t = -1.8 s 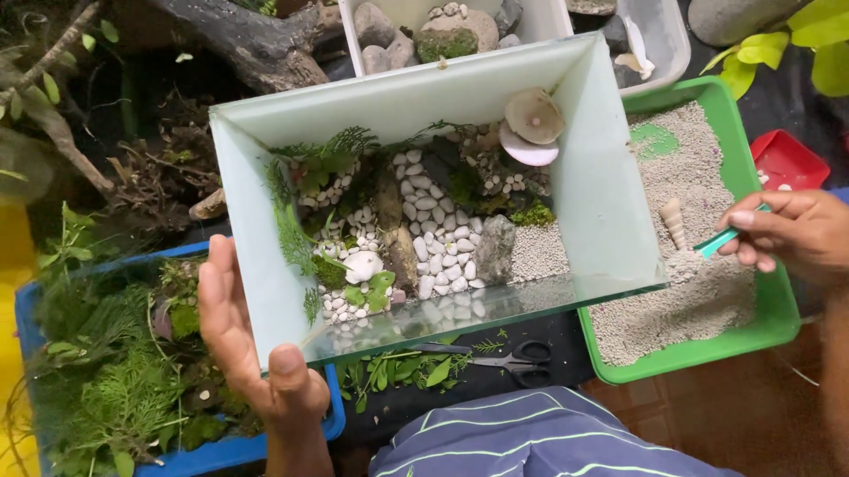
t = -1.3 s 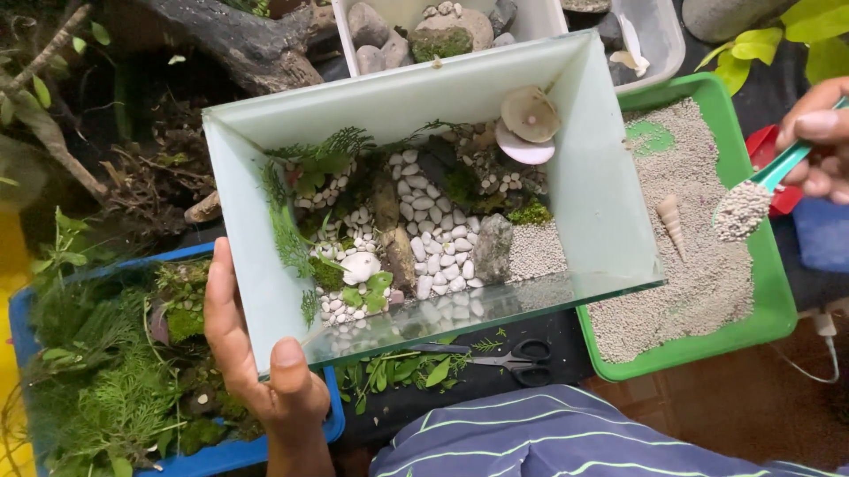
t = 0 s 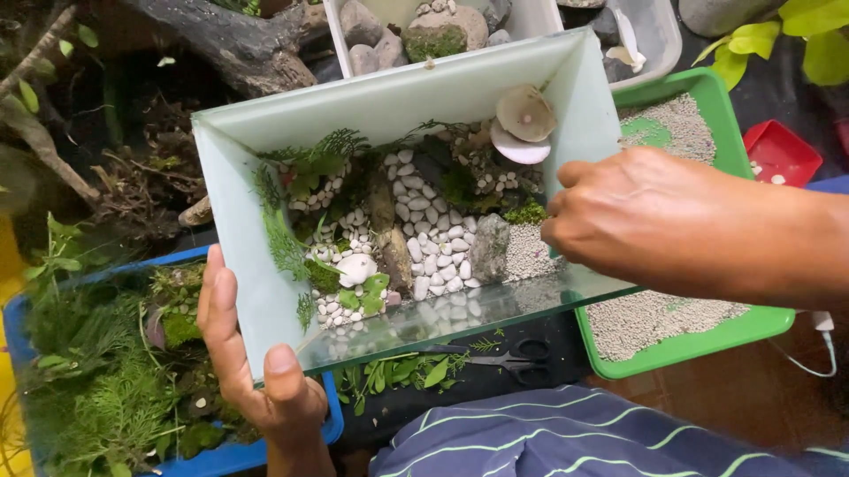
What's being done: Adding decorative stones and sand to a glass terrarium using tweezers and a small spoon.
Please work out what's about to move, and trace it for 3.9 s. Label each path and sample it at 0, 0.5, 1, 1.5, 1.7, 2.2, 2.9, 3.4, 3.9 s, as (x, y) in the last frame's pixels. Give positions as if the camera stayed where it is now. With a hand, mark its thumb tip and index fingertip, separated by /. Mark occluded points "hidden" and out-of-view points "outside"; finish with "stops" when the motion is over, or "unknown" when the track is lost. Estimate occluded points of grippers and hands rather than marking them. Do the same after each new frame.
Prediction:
small teal plastic spoon: hidden hidden (538, 258) (537, 249) (517, 244) (517, 218) (657, 207) (674, 256) (667, 304)
right hand: (604, 222)/(602, 234) (553, 196)/(572, 217) (547, 213)/(566, 222) (542, 200)/(564, 213) (539, 193)/(556, 207) (565, 185)/(572, 196) (696, 222)/(681, 201) (715, 264)/(693, 246) (684, 296)/(675, 291)

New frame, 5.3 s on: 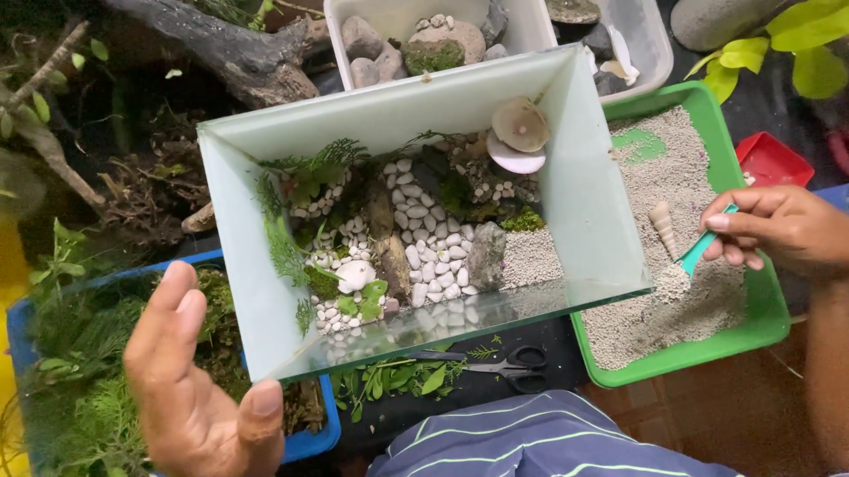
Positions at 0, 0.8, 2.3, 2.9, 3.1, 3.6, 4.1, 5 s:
small teal plastic spoon: (695, 252) (689, 273) (682, 279) (738, 261) (766, 238) (738, 207) (589, 241) hidden
left hand: (273, 372)/(201, 294) (503, 229)/(494, 238) (498, 227)/(537, 226) (494, 217)/(537, 219) (490, 212)/(537, 221) (496, 219)/(538, 221) (489, 222)/(534, 222) (495, 227)/(502, 234)
right hand: (714, 223)/(705, 233) (703, 250)/(695, 258) (693, 257)/(687, 264) (756, 225)/(743, 233) (792, 196)/(775, 202) (781, 142)/(760, 155) (625, 251)/(616, 230) (560, 249)/(563, 265)

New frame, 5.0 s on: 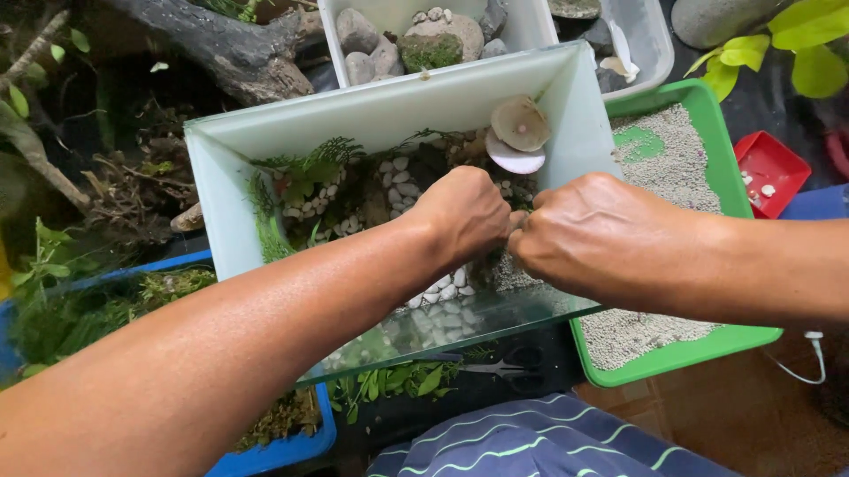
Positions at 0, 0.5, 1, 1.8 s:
left hand: (489, 218)/(497, 225) (492, 215)/(510, 223) (492, 214)/(500, 223) (486, 218)/(518, 217)
right hand: (556, 239)/(559, 256) (551, 230)/(561, 246) (551, 232)/(555, 243) (577, 238)/(581, 259)

